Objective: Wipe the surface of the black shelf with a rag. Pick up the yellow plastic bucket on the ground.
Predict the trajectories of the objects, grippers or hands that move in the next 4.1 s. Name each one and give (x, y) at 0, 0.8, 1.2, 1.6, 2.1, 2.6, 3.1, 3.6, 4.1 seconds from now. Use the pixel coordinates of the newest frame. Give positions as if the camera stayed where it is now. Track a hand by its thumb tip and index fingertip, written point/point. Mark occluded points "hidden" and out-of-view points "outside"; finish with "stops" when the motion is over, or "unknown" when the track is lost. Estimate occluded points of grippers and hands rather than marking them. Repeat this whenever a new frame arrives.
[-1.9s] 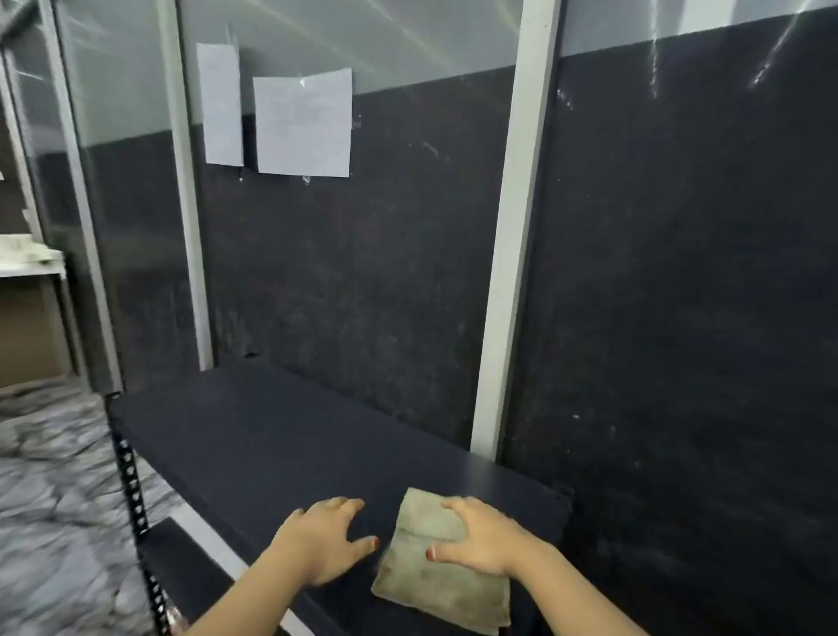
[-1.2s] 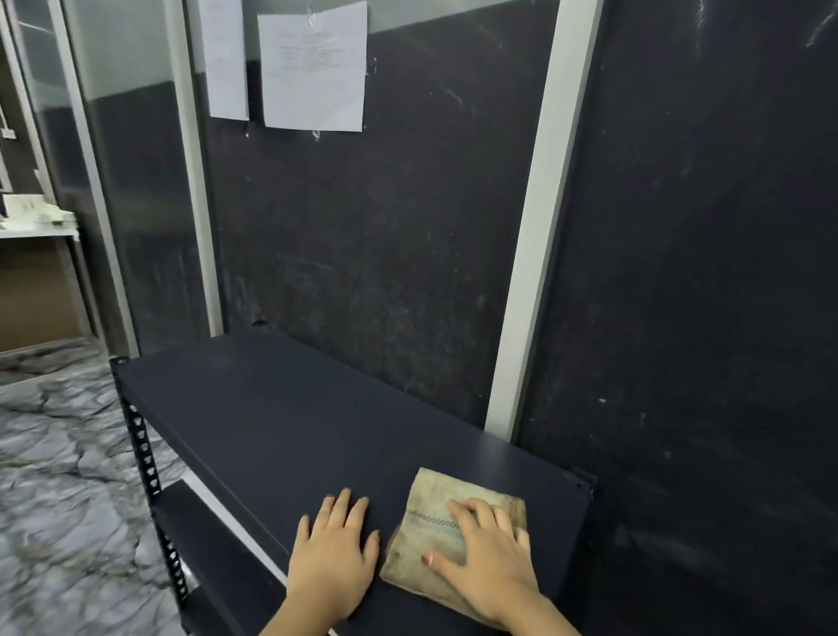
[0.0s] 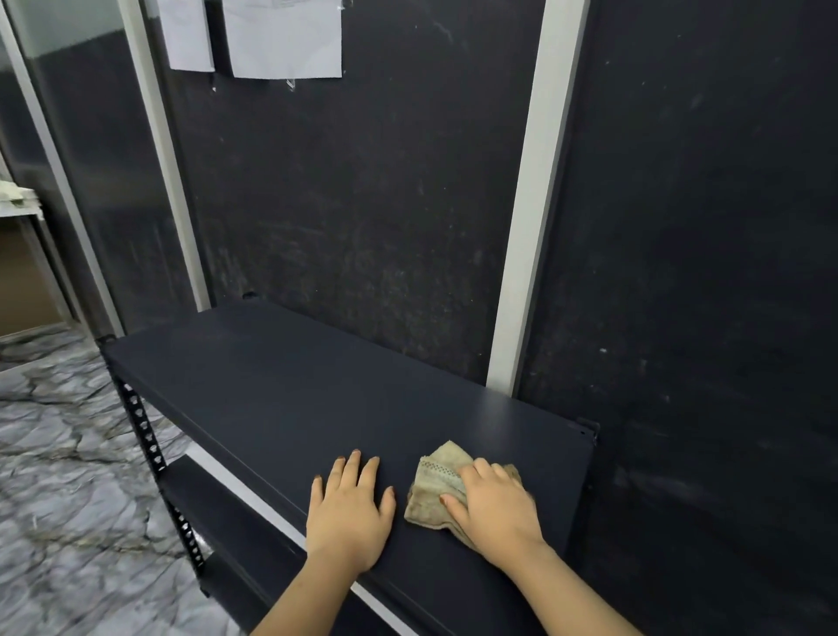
grey-green rag: (445, 488) (549, 480) (796, 580) outside outside outside outside outside outside
left hand: (389, 480)/(373, 446) (430, 476)/(414, 441) (630, 509)/(598, 459) outside/(821, 575) outside outside outside outside outside
right hand: (444, 486)/(457, 471) (549, 477)/(559, 452) (805, 577)/(811, 561) outside outside outside outside outside outside

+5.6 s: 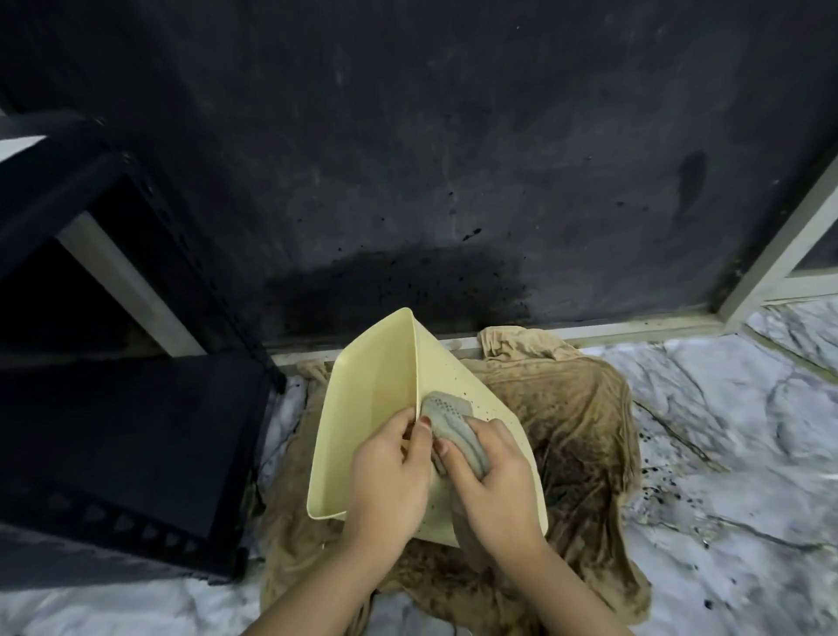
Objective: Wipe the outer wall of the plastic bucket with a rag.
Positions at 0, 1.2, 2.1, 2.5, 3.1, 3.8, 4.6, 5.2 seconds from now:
grey-green rag: (453, 428) (464, 441) (524, 486) (457, 431) (536, 453) (469, 430) (549, 483) (451, 409)
yellow plastic bucket: (419, 430) (423, 435) (420, 447) (431, 446) (428, 456) (427, 456) (425, 465) (428, 471)
left hand: (423, 414)/(439, 407) (431, 435)/(447, 437) (414, 409)/(424, 393) (418, 415)/(438, 412) (408, 427)/(427, 418) (405, 430)/(421, 420) (399, 414)/(412, 390) (408, 408)/(431, 406)
right hand: (444, 444)/(443, 421) (451, 451)/(453, 445) (516, 488)/(521, 484) (446, 446)/(448, 427) (534, 449)/(531, 463) (463, 437)/(464, 425) (539, 481)/(552, 481) (441, 411)/(445, 398)

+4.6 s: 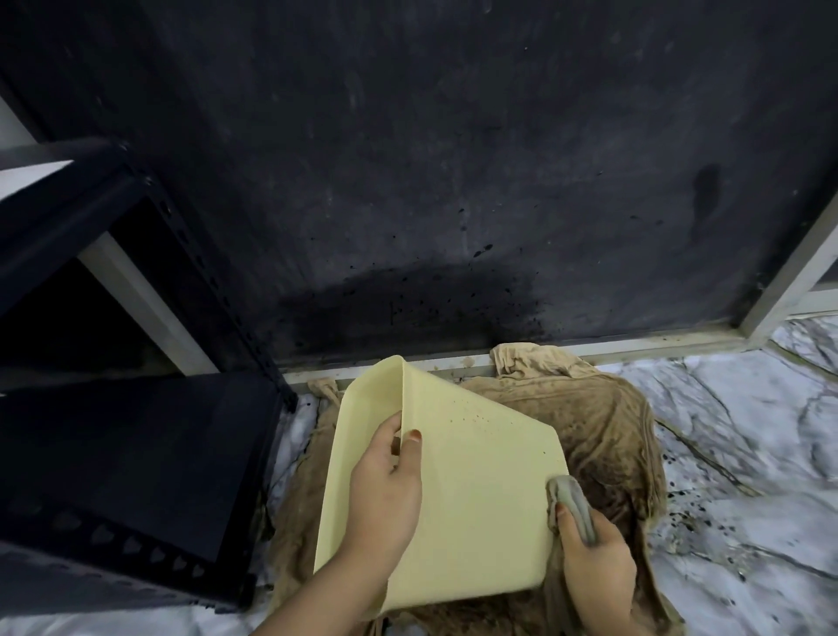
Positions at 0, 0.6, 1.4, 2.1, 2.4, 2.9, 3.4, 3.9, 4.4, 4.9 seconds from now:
grey-green rag: (568, 506) (465, 426) (555, 480) (474, 398) (522, 428) (564, 493) (510, 464) (503, 413) (565, 428) (503, 413)
yellow plastic bucket: (439, 485) (442, 492) (436, 481) (433, 484) (430, 483) (433, 479) (444, 512) (439, 472) (436, 474) (443, 463)
left hand: (411, 432)/(424, 407) (421, 425)/(444, 423) (415, 412)/(434, 414) (410, 411)/(429, 418) (402, 410)/(421, 412) (410, 406)/(424, 393) (421, 364)/(420, 412) (462, 401)/(450, 436) (455, 400)/(436, 436) (464, 406)/(448, 441)
right hand: (558, 504)/(571, 504) (455, 429)/(458, 415) (552, 476)/(549, 482) (470, 388)/(470, 404) (517, 416)/(523, 432) (561, 486)/(558, 496) (496, 481)/(504, 471) (493, 421)/(491, 415) (564, 417)/(559, 419) (497, 416)/(489, 420)

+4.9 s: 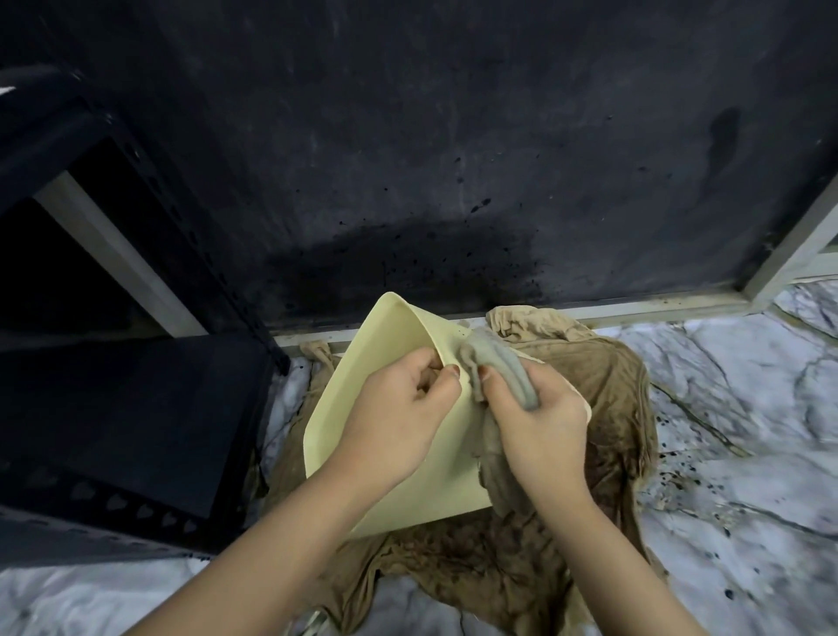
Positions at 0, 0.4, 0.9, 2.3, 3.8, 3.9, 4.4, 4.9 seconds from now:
grey-green rag: (496, 370) (534, 387) (563, 416) (538, 410) (493, 395) (494, 384) (570, 403) (506, 397)
yellow plastic bucket: (432, 420) (426, 424) (431, 432) (432, 418) (454, 420) (455, 419) (440, 415) (449, 419)
left hand: (455, 362)/(437, 398) (444, 368)/(430, 402) (431, 370)/(439, 358) (424, 363)/(436, 365) (443, 364)/(458, 354) stops
right hand: (490, 373)/(481, 378) (530, 381)/(523, 396) (561, 412)/(556, 410) (537, 409)/(539, 432) (480, 407)/(480, 407) (483, 391)/(482, 389) (568, 399)/(569, 421) (499, 399)/(497, 406)

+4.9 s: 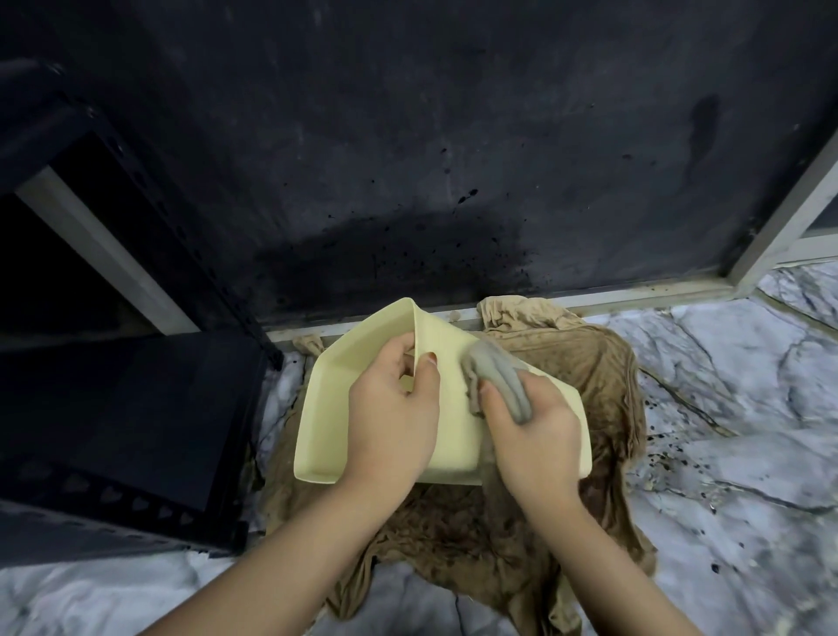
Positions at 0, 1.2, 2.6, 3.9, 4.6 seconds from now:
grey-green rag: (494, 380) (579, 438) (470, 369) (487, 415) (525, 443)
yellow plastic bucket: (437, 401) (428, 425) (434, 407) (430, 413) (427, 410)
left hand: (428, 350)/(443, 342) (412, 311)/(401, 350) (428, 350)/(428, 348) (435, 393)/(445, 375) (427, 386)/(439, 372)
right hand: (486, 382)/(485, 389) (573, 442)/(572, 451) (467, 369)/(460, 381) (483, 424)/(479, 428) (522, 444)/(523, 464)

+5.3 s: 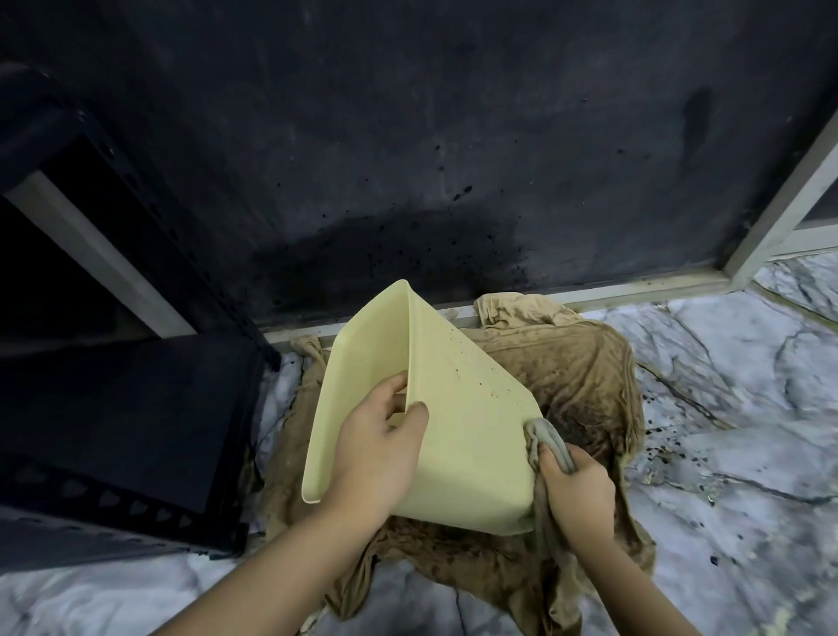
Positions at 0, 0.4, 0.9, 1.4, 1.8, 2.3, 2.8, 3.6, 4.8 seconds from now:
grey-green rag: (546, 450) (516, 447) (498, 395) (547, 445) (461, 380) (530, 407) (543, 456) (529, 377) (550, 372)
yellow plastic bucket: (422, 417) (422, 415) (428, 406) (431, 404) (433, 404) (421, 407) (427, 429) (435, 433) (445, 427)
left hand: (421, 405)/(429, 371) (413, 373)/(426, 351) (419, 391)/(427, 360) (419, 388)/(428, 354) (423, 384)/(429, 355) (405, 390)/(410, 358) (399, 361)/(410, 355) (421, 388)/(444, 381) (439, 388)/(455, 375)
right hand: (545, 448)/(543, 470) (513, 452)/(513, 464) (496, 399)/(498, 414) (546, 445)/(542, 464) (456, 386)/(457, 403) (530, 404)/(537, 428) (540, 458)/(537, 468) (528, 370)/(522, 384) (550, 363)/(543, 370)

